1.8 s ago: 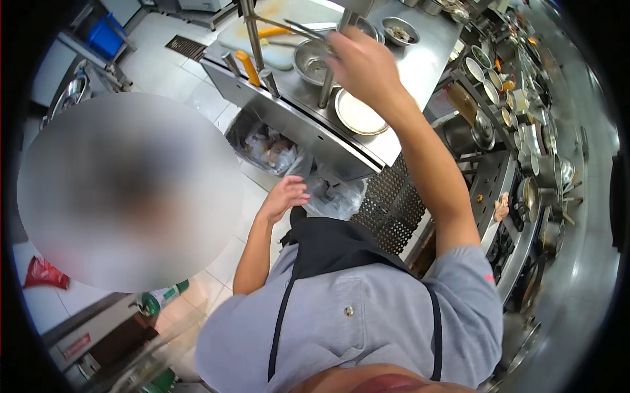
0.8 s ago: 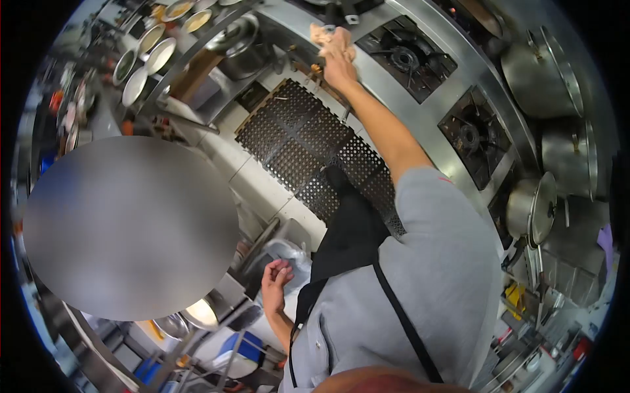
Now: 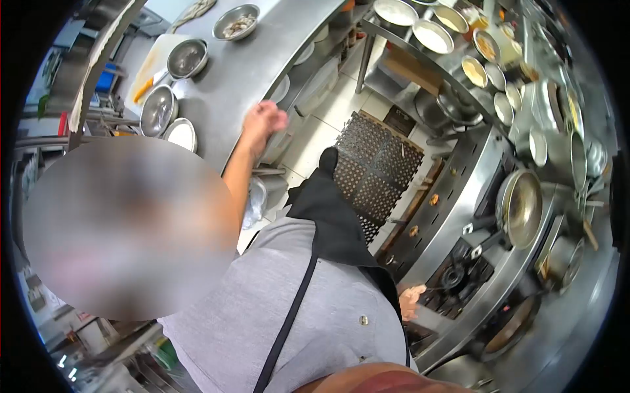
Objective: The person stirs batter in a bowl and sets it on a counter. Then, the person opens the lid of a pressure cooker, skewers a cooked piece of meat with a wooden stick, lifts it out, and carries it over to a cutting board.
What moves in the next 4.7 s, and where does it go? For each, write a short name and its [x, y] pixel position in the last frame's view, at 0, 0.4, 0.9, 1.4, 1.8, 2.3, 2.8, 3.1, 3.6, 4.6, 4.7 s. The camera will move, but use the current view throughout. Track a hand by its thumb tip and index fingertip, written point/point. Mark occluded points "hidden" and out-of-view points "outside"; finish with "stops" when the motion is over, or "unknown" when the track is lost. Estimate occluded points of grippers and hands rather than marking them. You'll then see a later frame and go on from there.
steel bowl of raw shrimp: [236, 23] [237, 25] [219, 64] [217, 72] [217, 72] [217, 72] hidden hidden hidden hidden hidden
left hand: [275, 107]/[274, 105] [234, 36]/[235, 36] [223, 80]/[220, 80] [295, 194]/[294, 201] [273, 238]/[276, 242] [206, 344]/[203, 330] [229, 360]/[232, 357] [198, 369]/[201, 366] [218, 387]/[221, 384] outside outside
right hand: [406, 295]/[415, 294] [413, 183]/[425, 175] [408, 98]/[410, 89] [404, 111]/[396, 106] [352, 118]/[349, 117] [256, 236]/[252, 235] [221, 264]/[220, 261] [202, 326]/[202, 324] [206, 339]/[206, 336] outside outside

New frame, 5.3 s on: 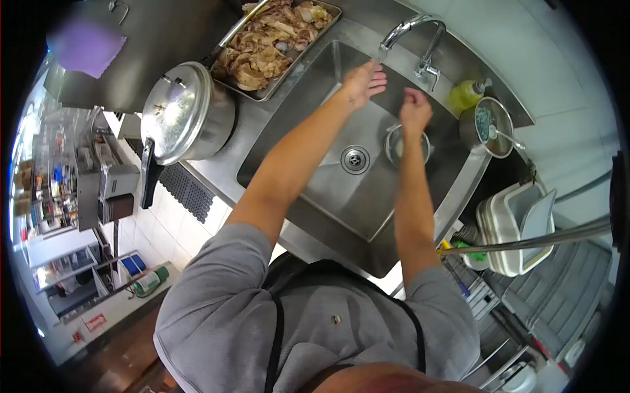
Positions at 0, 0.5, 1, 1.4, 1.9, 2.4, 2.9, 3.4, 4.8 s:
left hand: [372, 58]/[379, 68] [359, 57]/[376, 60] [379, 143]/[370, 145] [292, 201]/[295, 200] [238, 264]/[235, 264] [260, 293]/[255, 286] [238, 319]/[232, 313] [217, 301]/[215, 296] [66, 298]/[66, 295]
right hand: [406, 92]/[404, 89] [365, 57]/[359, 52] [416, 68]/[420, 67] [428, 79]/[433, 83] [421, 80]/[429, 88] [370, 211]/[365, 197] [248, 269]/[237, 258] [258, 269]/[252, 260] [266, 90]/[269, 86]

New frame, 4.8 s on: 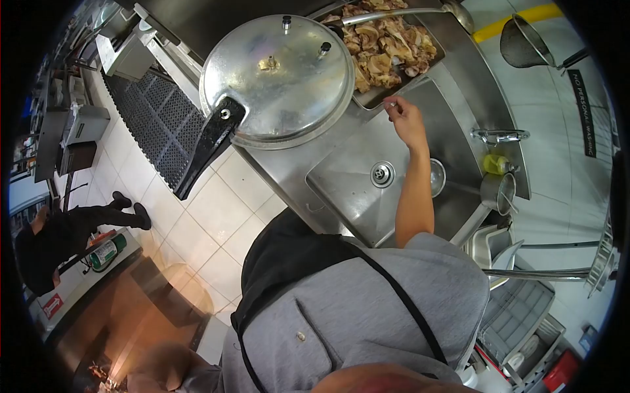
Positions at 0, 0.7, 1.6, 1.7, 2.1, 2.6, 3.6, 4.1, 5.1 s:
pressure cooker lid with black handle: [277, 80] [277, 80] [277, 80] [277, 80] [277, 80] [275, 89] [271, 94] [259, 81] [377, 160]
pressure cooker pot with meat: [283, 141] [283, 141] [283, 141] [283, 141] [283, 141] [283, 141] [271, 137] [278, 116] [279, 86]
left hand: outside outside outside [123, 392]/[118, 378] [193, 191]/[180, 177] [219, 185]/[210, 161] [244, 195]/[250, 202] [243, 194]/[251, 200] [180, 217]/[192, 219]
right hand: [387, 106]/[386, 102] [394, 110]/[396, 104] [327, 174]/[334, 165] [348, 174]/[355, 166] [294, 200]/[298, 193] [227, 209]/[240, 195] [284, 208]/[292, 209] [279, 210]/[284, 202] [369, 208]/[371, 209]

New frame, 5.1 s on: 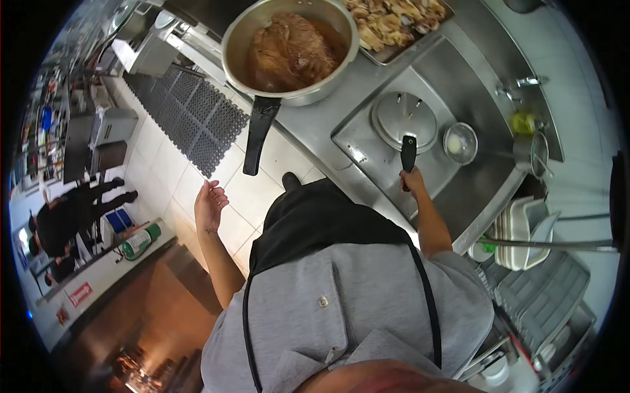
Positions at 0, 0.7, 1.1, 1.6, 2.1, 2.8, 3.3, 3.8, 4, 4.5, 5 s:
peach-colored cloth: hidden hidden hidden hidden [107, 32] [107, 32] [111, 35] [109, 35] [106, 25] [103, 18] [103, 20]
left hand: [205, 182]/[217, 183] [218, 185]/[228, 187] [203, 178]/[210, 182] [141, 167]/[145, 169] [148, 204]/[150, 207] [91, 149]/[92, 150] [91, 108]/[91, 111] [81, 61]/[83, 62] [81, 71]/[82, 74] [88, 75]/[88, 77] [92, 25]/[93, 22]
right hand: [400, 171]/[402, 173] [429, 136]/[429, 133] [403, 140]/[409, 142] [242, 177]/[245, 168] [120, 99]/[120, 98] [94, 63]/[96, 60] [107, 43]/[110, 38] [107, 37]/[110, 32] [100, 33]/[102, 29] [98, 23]/[99, 20] unknown

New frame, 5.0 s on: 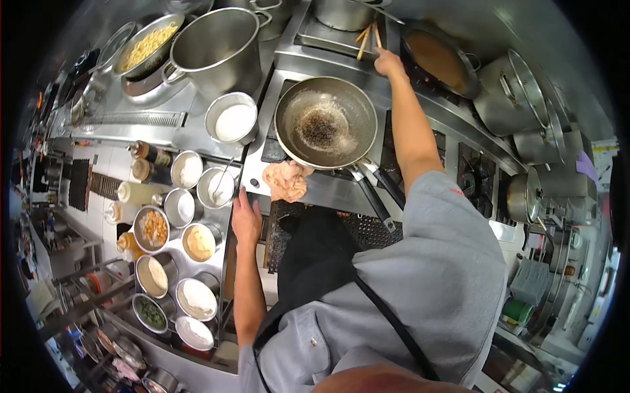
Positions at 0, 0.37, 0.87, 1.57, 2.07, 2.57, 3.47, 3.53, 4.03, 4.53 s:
long wooden stick: [378, 38] [383, 48] [429, 62] [437, 345] [500, 291] [539, 296] [548, 294] [552, 290] [579, 259] [583, 216]
left hand: [255, 203]/[242, 188] [260, 182]/[254, 178] [253, 289]/[248, 287] [388, 387]/[388, 388] outside [433, 322]/[427, 318] [517, 262]/[515, 257] [518, 257]/[516, 252] [534, 233]/[532, 229] [518, 252]/[516, 252]
right hand: [379, 58]/[374, 49] [385, 58]/[380, 56] [441, 64]/[449, 65] [488, 378]/[479, 370] [554, 282]/[549, 277] [539, 296]/[539, 294] [548, 296]/[547, 297] [553, 294]/[552, 294] [582, 260]/[582, 259] [585, 218]/[585, 217]

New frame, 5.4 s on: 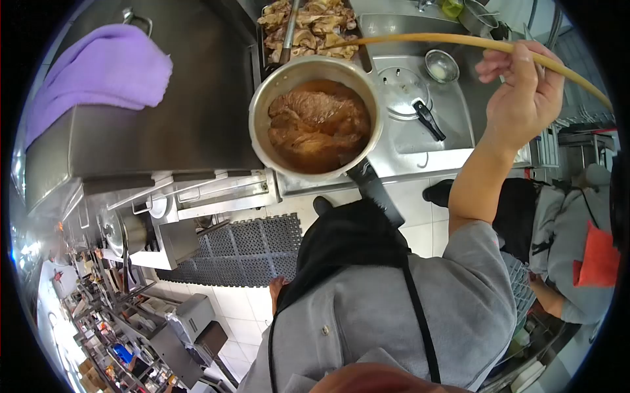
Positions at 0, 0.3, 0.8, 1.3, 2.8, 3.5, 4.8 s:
long wooden stick: [472, 41] [447, 26] [424, 46] [435, 67] [312, 110] [313, 137] [286, 135]
left hand: [286, 275]/[283, 270] [305, 271]/[304, 269] [319, 275]/[316, 272] [314, 261]/[315, 261] [323, 219]/[321, 215] [376, 204]/[376, 203] [375, 200]/[378, 194]
right hand: [508, 44]/[507, 37] [442, 22]/[441, 22] [401, 40]/[399, 36] [493, 53]/[481, 42] [289, 53]/[302, 47] [299, 24]/[304, 27] [259, 84]/[272, 87]

